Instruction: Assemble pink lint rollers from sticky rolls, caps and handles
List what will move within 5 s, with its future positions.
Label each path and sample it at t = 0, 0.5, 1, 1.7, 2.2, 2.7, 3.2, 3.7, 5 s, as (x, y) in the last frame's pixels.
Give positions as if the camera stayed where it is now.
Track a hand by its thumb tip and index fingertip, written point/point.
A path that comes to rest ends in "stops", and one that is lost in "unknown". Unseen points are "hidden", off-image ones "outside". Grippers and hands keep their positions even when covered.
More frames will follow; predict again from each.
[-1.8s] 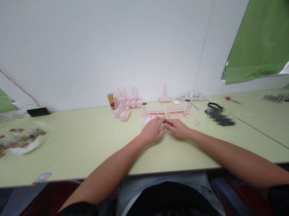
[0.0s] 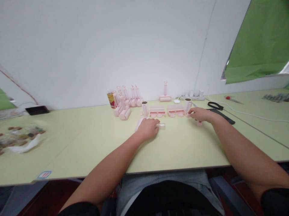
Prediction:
pink cap with heart loop: (199, 124) (181, 124) (174, 121) (177, 122) (173, 125) (172, 125) (171, 125) (170, 125) (168, 126)
right hand: (189, 116)/(189, 115) (178, 120)/(173, 117) (176, 122)/(169, 119) (177, 122)/(174, 120) (173, 122)/(173, 124) (172, 123)/(173, 124) (171, 124)/(172, 125) stops

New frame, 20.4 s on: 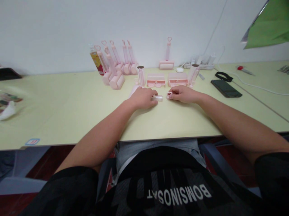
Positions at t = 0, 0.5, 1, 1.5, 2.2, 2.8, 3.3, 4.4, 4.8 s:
pink cap with heart loop: (169, 95) (169, 95) (169, 95) (169, 96) (169, 96) (169, 96) (168, 95) (162, 94) (160, 97)
right hand: (168, 98)/(171, 98) (168, 98)/(171, 98) (168, 98)/(171, 98) (168, 98)/(171, 98) (169, 98)/(171, 98) (169, 100)/(169, 98) (168, 99)/(168, 98) (163, 97)/(162, 96) (163, 99)/(161, 99)

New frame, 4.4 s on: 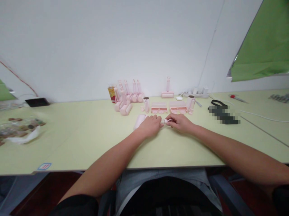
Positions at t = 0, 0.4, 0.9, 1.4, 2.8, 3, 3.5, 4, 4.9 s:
pink lint roller with cover and handle: (141, 121) (142, 122) (141, 123) (141, 124) (163, 84) (163, 85) (154, 89) (155, 93) (152, 88)
pink cap with heart loop: (167, 121) (165, 123) (165, 124) (166, 126) (164, 66) (163, 67) (154, 76) (155, 81) (154, 80)
left hand: (163, 125)/(159, 123) (163, 126)/(161, 125) (164, 128)/(162, 126) (163, 128)/(162, 127) (160, 85)/(157, 77) (156, 106)/(157, 102) (146, 121)/(148, 121) stops
right hand: (168, 124)/(167, 122) (168, 125)/(166, 125) (168, 126)/(167, 128) (166, 125)/(167, 126) (162, 87)/(164, 87) (161, 83)/(163, 83) (153, 88)/(155, 89) (153, 92)/(156, 92) (149, 100)/(146, 101)

